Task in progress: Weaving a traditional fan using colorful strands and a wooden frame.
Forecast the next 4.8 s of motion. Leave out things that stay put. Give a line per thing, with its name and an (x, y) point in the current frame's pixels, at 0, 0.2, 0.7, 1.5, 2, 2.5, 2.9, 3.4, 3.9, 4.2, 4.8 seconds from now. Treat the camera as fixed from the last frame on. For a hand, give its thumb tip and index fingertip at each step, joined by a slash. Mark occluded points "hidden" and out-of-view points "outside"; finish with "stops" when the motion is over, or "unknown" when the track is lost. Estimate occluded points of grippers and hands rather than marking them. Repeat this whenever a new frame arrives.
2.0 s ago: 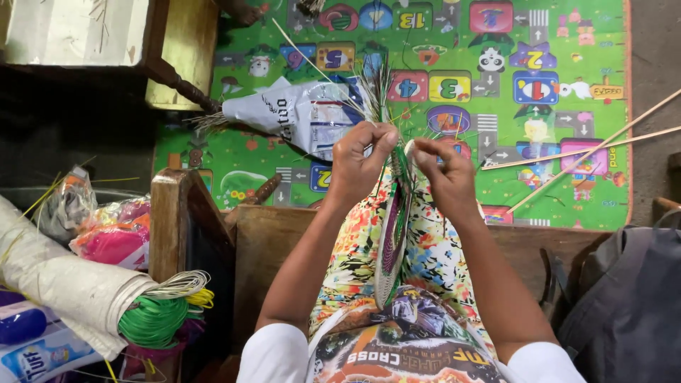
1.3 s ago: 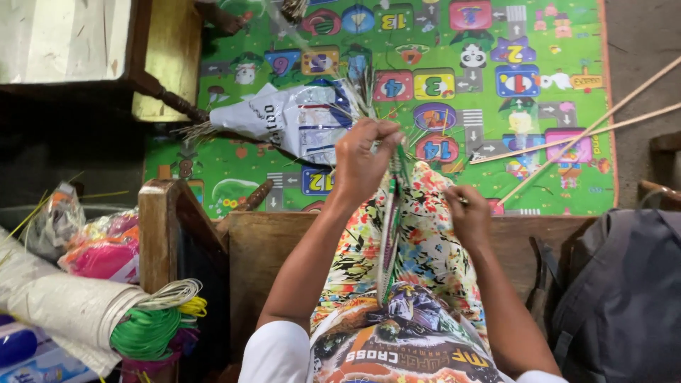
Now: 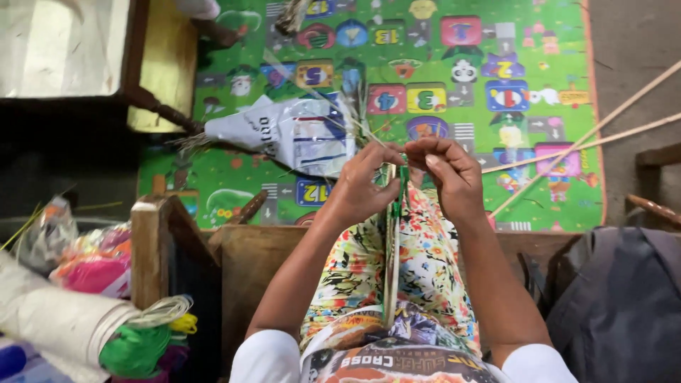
long green and pale weaving strand: (372, 136) (331, 117) (383, 120) (404, 100) (389, 117) (416, 152) (448, 160) (429, 130) (406, 140) (419, 95) (403, 95)
left hand: (398, 179)/(400, 163) (395, 167)/(400, 161) (388, 65)/(390, 71) (400, 225)/(401, 220) (407, 168)/(405, 145) (398, 163)/(401, 148) (401, 156)/(400, 143) (407, 159)/(413, 150) (407, 161)/(409, 155) (402, 156)/(403, 156) (399, 155)/(396, 153)
right hand: (431, 159)/(423, 143) (419, 160)/(412, 145) (387, 165)/(390, 163) (399, 157)/(403, 156) (414, 161)/(415, 164) (616, 189)/(625, 151) (617, 152)/(632, 137) (409, 148)/(414, 143) (398, 124)/(401, 125) (402, 135)/(418, 124) (400, 146)/(400, 136)

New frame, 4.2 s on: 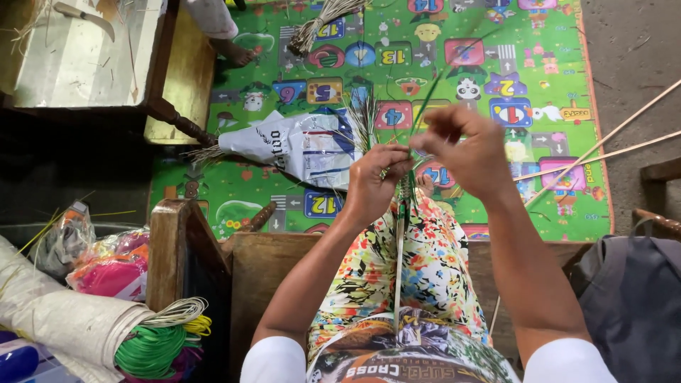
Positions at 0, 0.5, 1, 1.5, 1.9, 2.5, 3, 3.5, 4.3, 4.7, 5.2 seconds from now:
round woven fan: (401, 250) (398, 251) (398, 251) (390, 246) (391, 243) (387, 246) stops
long green and pale weaving strand: (426, 104) (410, 104) (410, 157) (393, 160) (356, 122) (388, 156) (326, 110) (393, 192) (417, 131) (398, 131) (397, 125)
left hand: (410, 162)/(411, 161) (406, 162)/(403, 159) (406, 163)/(400, 164) (388, 159)/(382, 164) (390, 156)/(383, 153) (364, 158)/(364, 161) (377, 157)/(370, 155) (351, 158)/(368, 162) (373, 162)/(377, 165) (367, 152)/(366, 154) (371, 156)/(374, 162)
right hand: (410, 140)/(425, 129) (408, 151)/(408, 142) (422, 129)/(435, 129) (398, 149)/(407, 140) (398, 149)/(402, 149) (457, 118)/(451, 133) (390, 141)/(383, 146) outside (386, 88)/(383, 95) (437, 120)/(429, 127) (371, 93)/(373, 94)

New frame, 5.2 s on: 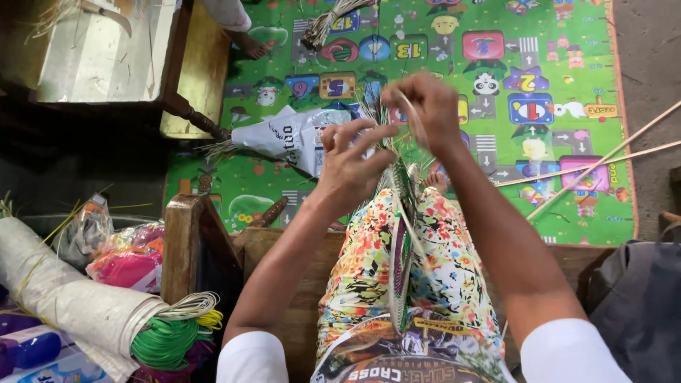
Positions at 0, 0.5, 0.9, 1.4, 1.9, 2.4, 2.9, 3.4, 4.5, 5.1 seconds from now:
long green and pale weaving strand: (415, 122) (354, 116) (381, 152) (358, 118) (407, 128) (347, 106) (400, 119) (352, 103) (399, 171) (348, 112)
left hand: (387, 154)/(390, 161) (385, 150)/(380, 149) (389, 152)/(391, 157) (382, 144)/(375, 150) (392, 155)/(400, 159) (391, 146)/(386, 145) (388, 146)/(391, 152) (391, 143)/(390, 143) (384, 158)/(394, 162) (388, 145)/(386, 146)
right hand: (390, 89)/(391, 89) (411, 154)/(413, 152) (398, 100)/(399, 102) (430, 143)/(429, 152) (418, 67)/(413, 71) (389, 161)/(384, 156) (450, 27)/(454, 42) (399, 141)/(395, 146) (411, 59)/(412, 63) (396, 144)/(391, 144)

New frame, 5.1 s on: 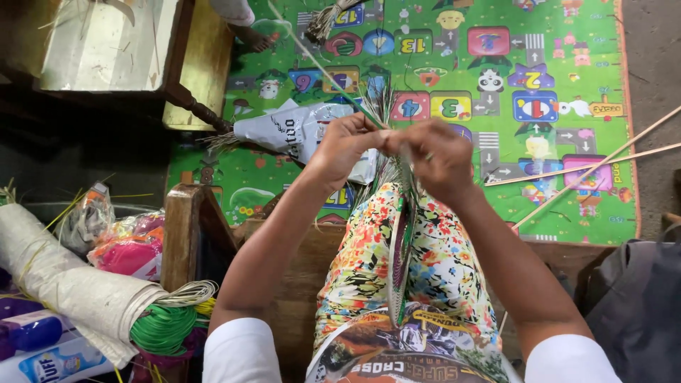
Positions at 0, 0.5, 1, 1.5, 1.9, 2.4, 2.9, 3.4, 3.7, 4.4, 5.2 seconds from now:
round woven fan: (400, 243) (400, 245) (400, 243) (398, 243) (405, 248) (403, 243) (402, 247) (402, 243) (403, 243) (404, 239) (415, 241)
long green and pale weaving strand: (351, 101) (400, 180) (347, 107) (376, 146) (362, 82) (380, 169) (342, 108) (351, 100) (362, 103) (411, 96) (440, 109)
left hand: (391, 135)/(389, 136) (377, 137)/(383, 142) (385, 135)/(384, 137) (377, 137)/(377, 136) (405, 136)/(398, 136) (389, 137)/(392, 140) (392, 138)/(395, 140) (392, 134)/(394, 137) (403, 133)/(402, 137) (413, 133)/(400, 127) (416, 134)/(411, 126)
right hand: (399, 134)/(394, 134) (437, 50)/(435, 70) (392, 115)/(391, 115) (480, 93)/(485, 101) (388, 171)/(384, 171) (489, 136)/(493, 142) (391, 159)/(399, 150) (645, 60)/(629, 55) (409, 142)/(414, 133) (424, 63)/(428, 68) (549, 275)/(560, 279)

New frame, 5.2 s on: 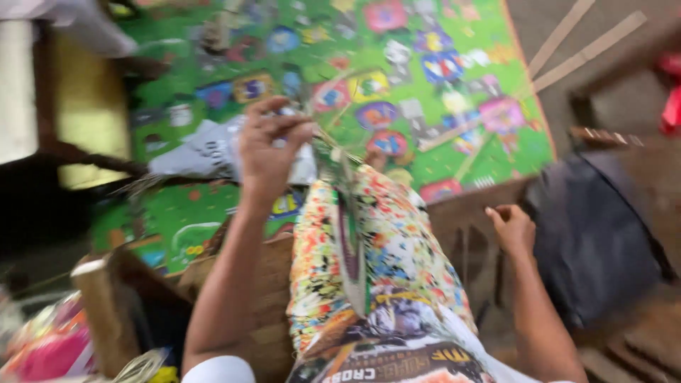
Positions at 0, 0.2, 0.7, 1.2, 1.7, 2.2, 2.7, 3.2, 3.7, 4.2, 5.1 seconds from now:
round woven fan: (347, 232) (364, 224) (357, 224) (346, 233) (338, 237) stops
curved knife with wooden handle: (500, 271) (500, 271) (535, 248) (475, 218) (411, 80) (390, 91) (447, 112) (409, 121) (496, 107) (470, 103) (361, 139)
long green and pale weaving strand: (325, 94) (338, 90) (326, 93) (300, 74) (320, 128) (324, 130) (362, 133) (370, 126) (377, 93) (385, 86) (350, 129)
left hand: (310, 126)/(302, 119) (316, 129)/(303, 114) (311, 122)/(297, 117) (320, 126)/(324, 123) (336, 127)/(336, 123) (336, 129)/(336, 124) (342, 143)/(345, 137) (343, 141)/(344, 136) (340, 139)/(343, 134) (345, 138)/(347, 135) (346, 135)/(345, 127)
right hand: (486, 210)/(496, 210) (479, 258)/(490, 258) (494, 266)/(510, 262) (509, 199)/(506, 194) (417, 83)/(413, 75) (396, 87)/(391, 78) (455, 110)/(457, 101) (425, 127)/(427, 115) (514, 104)/(521, 105) (478, 102)/(479, 96) (370, 136)/(359, 149)

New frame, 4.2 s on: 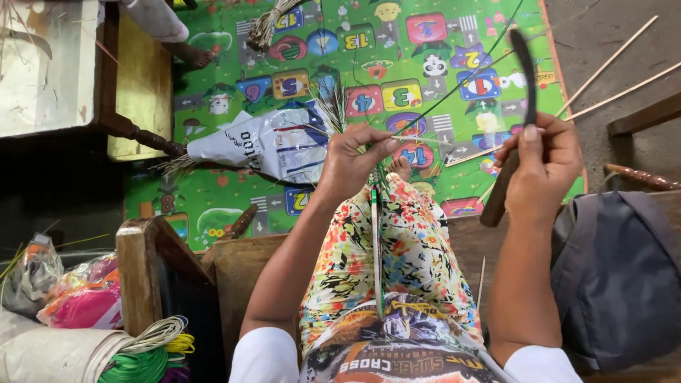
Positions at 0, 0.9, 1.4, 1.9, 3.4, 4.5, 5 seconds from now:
curved knife with wooden handle: (527, 128) (411, 148) (403, 148) (401, 155) (424, 69) (431, 75) (538, 176)
long green and pale weaving strand: (442, 101) (399, 138) (394, 142) (395, 145) (429, 24) (435, 28) hidden
left hand: (394, 145)/(396, 143) (396, 143)/(396, 135) (388, 148)/(392, 141) (392, 149)/(394, 146) outside (400, 60)/(419, 51) (237, 10)/(218, 6)
right hand: (533, 129)/(534, 124) (417, 147)/(403, 159) (399, 143)/(388, 164) (400, 144)/(394, 172) (421, 64)/(408, 77) (431, 62)/(423, 97) (542, 186)/(545, 196)

